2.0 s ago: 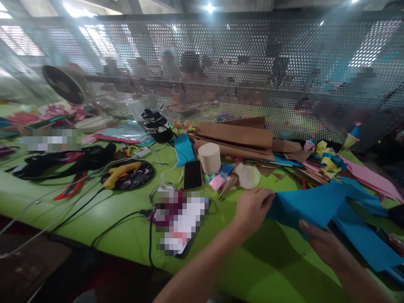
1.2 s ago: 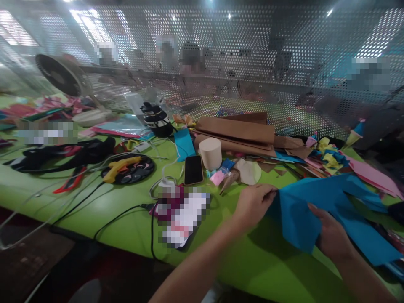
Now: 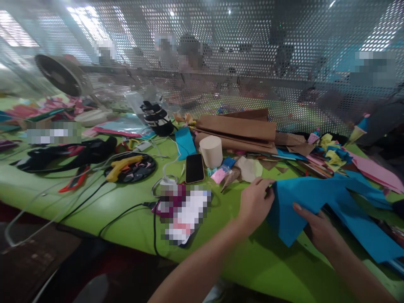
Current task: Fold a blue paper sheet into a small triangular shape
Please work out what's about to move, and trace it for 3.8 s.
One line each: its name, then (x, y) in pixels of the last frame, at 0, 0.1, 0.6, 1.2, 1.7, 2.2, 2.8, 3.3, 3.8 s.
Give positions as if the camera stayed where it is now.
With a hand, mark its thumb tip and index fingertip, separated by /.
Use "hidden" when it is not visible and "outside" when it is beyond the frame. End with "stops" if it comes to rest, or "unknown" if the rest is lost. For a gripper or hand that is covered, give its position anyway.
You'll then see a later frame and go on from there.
left hand: (269, 189)/(276, 183) (269, 189)/(275, 185) (270, 188)/(273, 188) (273, 187)/(277, 182) (273, 190)/(279, 183) (272, 188)/(274, 191) (269, 184)/(271, 184) (274, 185)/(275, 181) (278, 190)/(284, 187)

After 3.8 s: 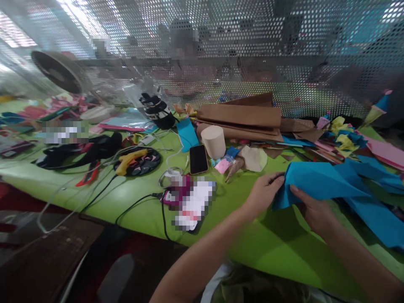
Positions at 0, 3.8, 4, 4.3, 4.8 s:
blue paper sheet: (309, 182) (316, 177) stops
left hand: (283, 178)/(289, 175) (285, 187)/(291, 179) (284, 185)/(290, 178) (286, 185)/(291, 177) (292, 187)/(293, 180)
right hand: (289, 189)/(289, 184) (295, 185)/(298, 196) (296, 184)/(299, 197) (298, 184)/(295, 189) (295, 186)/(292, 187)

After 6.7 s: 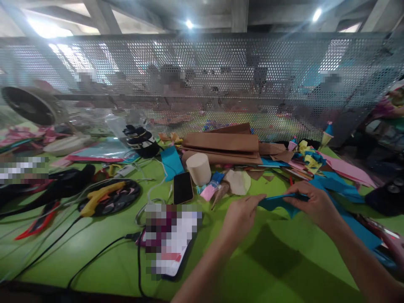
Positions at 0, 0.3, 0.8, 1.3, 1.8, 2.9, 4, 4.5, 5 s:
blue paper sheet: (281, 203) (282, 205) (289, 205) (289, 207) (291, 214) (283, 216) (294, 220) (294, 227) (285, 209)
left hand: (252, 207)/(266, 196) (254, 203)/(260, 201) (253, 200)/(257, 201) (254, 202)/(258, 201) (253, 202)/(259, 201) (259, 203)/(262, 203) (257, 194)/(260, 189) (265, 201)/(263, 206) (262, 199)/(261, 203)
right hand: (283, 197)/(285, 197) (287, 196)/(289, 197) (297, 195)/(298, 195) (297, 195)/(298, 194) (288, 198)/(284, 186) (264, 197)/(266, 200) (281, 196)/(283, 199) (278, 202)/(278, 200) (282, 197)/(284, 200)

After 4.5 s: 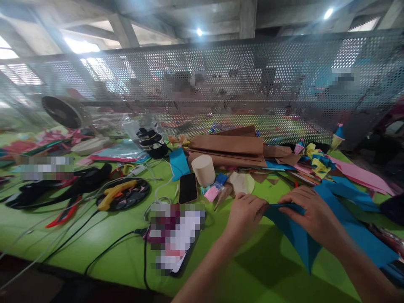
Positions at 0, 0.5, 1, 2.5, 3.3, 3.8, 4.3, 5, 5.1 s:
blue paper sheet: (297, 232) (287, 214) (285, 218) (288, 183) (289, 192) (294, 200) (291, 201) (283, 189) (283, 188)
left hand: (267, 205)/(266, 210) (264, 202)/(263, 206) (266, 205)/(265, 210) (264, 182)/(268, 182) (261, 189)/(266, 189) (267, 195)/(276, 188) (271, 195)/(277, 190) (269, 194)/(275, 188) (268, 194)/(274, 188)
right hand: (280, 206)/(281, 204) (285, 201)/(286, 204) (281, 204)/(283, 208) (296, 191)/(302, 170) (312, 180)/(307, 172) (292, 191)/(292, 190) (286, 193)/(284, 193) (286, 189)/(299, 174) (288, 191)/(296, 178)

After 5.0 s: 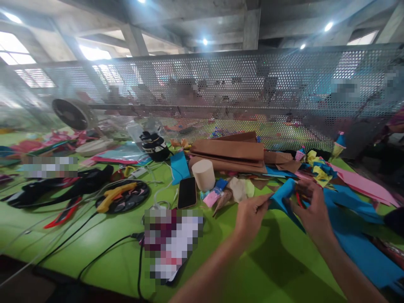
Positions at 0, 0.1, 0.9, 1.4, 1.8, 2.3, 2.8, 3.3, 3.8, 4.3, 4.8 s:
blue paper sheet: (283, 197) (283, 196) (280, 201) (279, 209) (280, 210) (281, 213) (279, 215) (277, 220) (275, 213) (277, 222) (273, 222)
left hand: (268, 201)/(275, 195) (268, 201)/(274, 196) (270, 204)/(277, 195) (271, 208)/(279, 198) (274, 207)/(281, 198) (272, 206)/(281, 201) (273, 209)/(280, 204) (271, 206)/(279, 203) (271, 204)/(276, 202) (268, 199)/(269, 200) (266, 195)/(265, 200)
right hand: (286, 197)/(300, 182) (288, 199)/(296, 186) (282, 207)/(277, 204) (283, 207)/(280, 202) (282, 207)/(281, 204) (282, 207)/(281, 207) (282, 208)/(278, 207) (280, 208)/(279, 207) (279, 208)/(278, 207) (285, 202)/(281, 201) (281, 207)/(279, 207)

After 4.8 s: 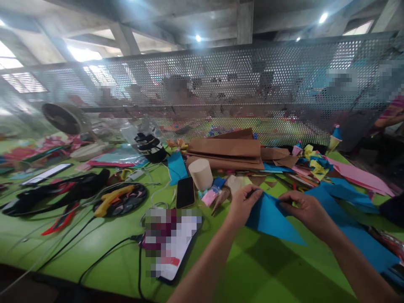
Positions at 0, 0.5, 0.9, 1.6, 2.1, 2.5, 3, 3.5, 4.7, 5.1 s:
blue paper sheet: (270, 217) (268, 221) (264, 217) (264, 213) (263, 207) (260, 207) (271, 227) (273, 229) (264, 212) (261, 212)
left hand: (263, 191)/(262, 196) (266, 193)/(262, 202) (263, 193)/(259, 201) (259, 188)/(255, 196) (255, 185)/(252, 192) (255, 185)/(252, 193) (266, 196)/(264, 203) (270, 199)/(269, 205) (253, 186)/(252, 194) (256, 186)/(252, 196)
right hand: (278, 203)/(277, 202) (271, 208)/(279, 213) (271, 209)/(283, 215) (275, 207)/(285, 211) (285, 195)/(286, 210) (280, 205)/(285, 209) (270, 210)/(277, 215) (270, 208)/(274, 215) (273, 203)/(275, 214) (273, 211)/(277, 214)

